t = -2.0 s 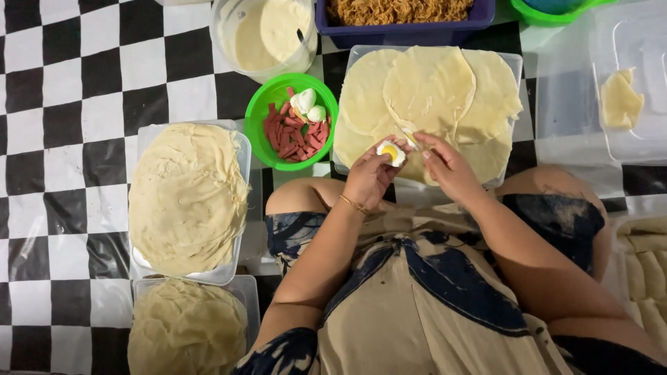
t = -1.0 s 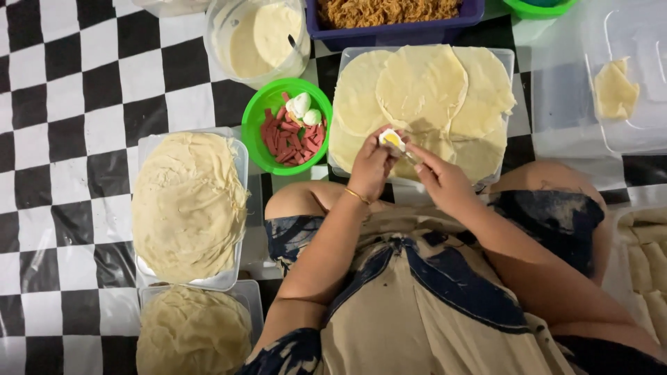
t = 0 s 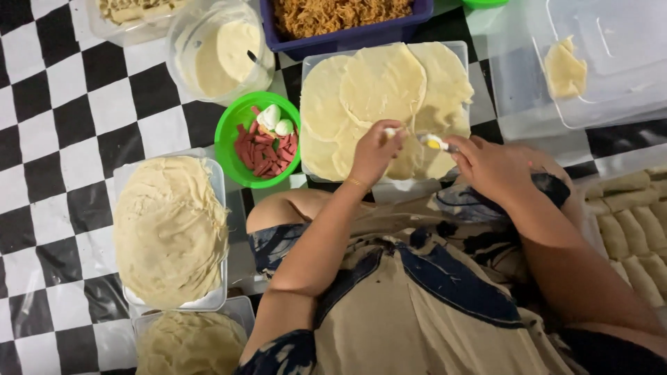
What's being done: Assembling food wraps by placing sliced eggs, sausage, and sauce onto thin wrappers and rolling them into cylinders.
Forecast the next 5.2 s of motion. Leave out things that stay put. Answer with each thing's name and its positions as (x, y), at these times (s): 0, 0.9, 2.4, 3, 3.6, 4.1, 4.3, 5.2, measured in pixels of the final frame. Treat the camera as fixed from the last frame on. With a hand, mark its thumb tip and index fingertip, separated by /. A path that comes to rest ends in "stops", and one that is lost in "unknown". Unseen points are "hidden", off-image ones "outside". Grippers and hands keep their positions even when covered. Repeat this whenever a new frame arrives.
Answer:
small knife with red patterned handle: (449, 148) (439, 143) (431, 119) (412, 123) (398, 128) (384, 126) (381, 128) (381, 118)
boiled egg slice: (390, 133) (424, 125) (416, 102) (392, 114) (378, 114) (365, 114) (363, 116) hidden
boiled egg slice: (432, 142) hidden (446, 155) stops
boiled egg slice: hidden hidden hidden (401, 117) (385, 112) (389, 105) stops
left hand: (401, 138)/(399, 127) (421, 130)/(425, 111) (411, 103)/(416, 87) (386, 119)/(387, 103) (378, 110)/(366, 100) (365, 120)/(363, 102) (364, 121)/(360, 103) (343, 120)/(332, 110)
right hand: (455, 153)/(448, 139) (456, 151)/(444, 127) (448, 125)/(437, 104) (415, 129)/(408, 108) (405, 134)/(401, 124) (391, 140)/(378, 122) (387, 141)/(374, 121) (357, 130)/(355, 123)

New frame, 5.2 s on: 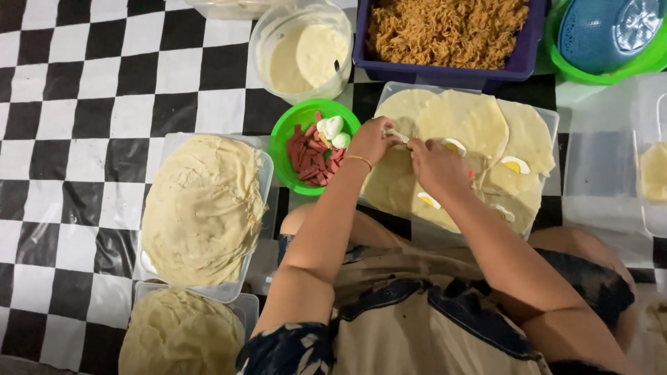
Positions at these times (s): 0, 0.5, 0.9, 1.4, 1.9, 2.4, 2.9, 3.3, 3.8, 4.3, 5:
small knife with red patterned handle: (441, 151) (441, 146) (468, 135) (326, 127) (344, 120) stops
pink sausage strip: hidden hidden hidden hidden hidden hidden hidden (436, 132) (459, 136) stops
pink sausage strip: hidden hidden hidden hidden hidden hidden hidden hidden (406, 126) (386, 187) (385, 188)
pink sausage strip: hidden hidden hidden hidden hidden hidden hidden hidden hidden (462, 165) (439, 207)
left hand: (401, 142)/(392, 129) (381, 161)/(390, 152) (379, 181)/(393, 164) (256, 117)/(251, 117) (239, 116)/(228, 117) (236, 115)/(227, 116) (352, 112)/(351, 96) (400, 139)/(395, 125) (401, 132)/(403, 127) (380, 183)/(378, 184) (381, 187)/(382, 179)
right hand: (416, 156)/(415, 148) (447, 159)/(445, 145) (470, 149)/(471, 134) (332, 139)/(326, 126) (310, 158)/(308, 153) (317, 164)/(314, 153) (397, 143)/(398, 124) (465, 149)/(464, 132) (520, 171)/(518, 156) (469, 181)/(475, 172) (407, 139)/(410, 132)

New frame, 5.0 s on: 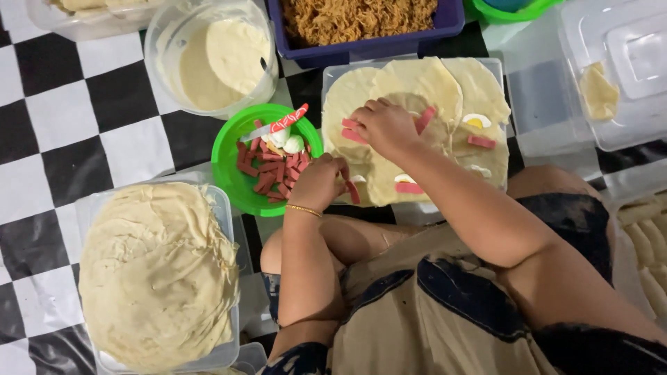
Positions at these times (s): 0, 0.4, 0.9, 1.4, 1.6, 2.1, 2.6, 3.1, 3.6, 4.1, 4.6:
metal spoon: (263, 64) (263, 64) (263, 64) (263, 64) (263, 64) (263, 64) (263, 64) hidden hidden hidden (230, 85)
pink sausage strip: (351, 124) (477, 168) (482, 179) stops
left hand: (346, 189)/(344, 180) (349, 187)/(348, 180) (349, 183)/(341, 180) (367, 187)/(352, 171) (357, 159)/(351, 141) (355, 138)/(348, 135) (351, 123)/(338, 119) (270, 115)/(255, 114) (226, 127)/(213, 133) (221, 128)/(208, 135) (212, 124)/(196, 132)
right hand: (357, 130)/(358, 121) (487, 166)/(481, 161) (381, 190)/(382, 183) (442, 118)/(429, 105) (442, 126)/(441, 119) (439, 123)/(439, 115) (487, 148)/(492, 141) (334, 76)/(332, 71) (263, 59)/(274, 62) (262, 49)/(269, 54) (247, 76)/(249, 78)

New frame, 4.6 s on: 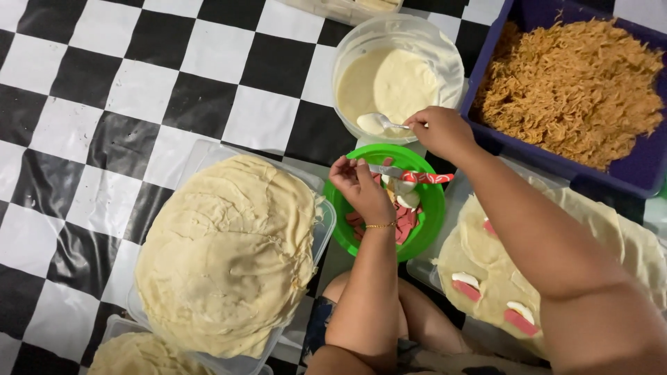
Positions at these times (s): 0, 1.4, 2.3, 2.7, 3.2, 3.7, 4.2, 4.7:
metal spoon: (389, 124) (450, 97) (375, 123) (535, 216) (665, 259) (424, 75) (402, 135) (431, 143)
left hand: (367, 160)/(347, 159) (366, 168)/(355, 161) (365, 159)/(347, 158) (362, 169)/(350, 167) (359, 169)/(349, 162) (362, 165)/(350, 159) (359, 159)/(343, 156) (353, 162)/(342, 161)
right hand: (413, 128)/(410, 127) (474, 99)/(478, 97) (400, 132)/(394, 127) (564, 239)/(558, 229) outside (443, 84)/(446, 83) (419, 126)/(421, 131) (466, 156)/(459, 149)

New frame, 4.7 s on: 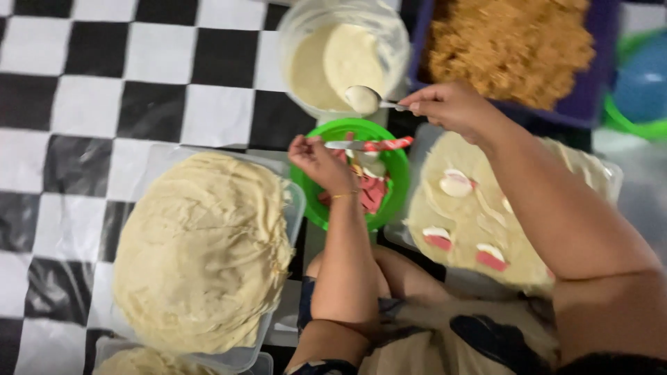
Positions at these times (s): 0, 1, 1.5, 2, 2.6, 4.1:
metal spoon: (384, 103) (601, 231) (616, 233) (626, 231) (394, 59) hidden
right hand: (418, 110)/(412, 106) (640, 263)/(626, 248) (651, 270)/(644, 252) (652, 286)/(648, 259) (423, 63)/(423, 58) (369, 95)/(367, 99)

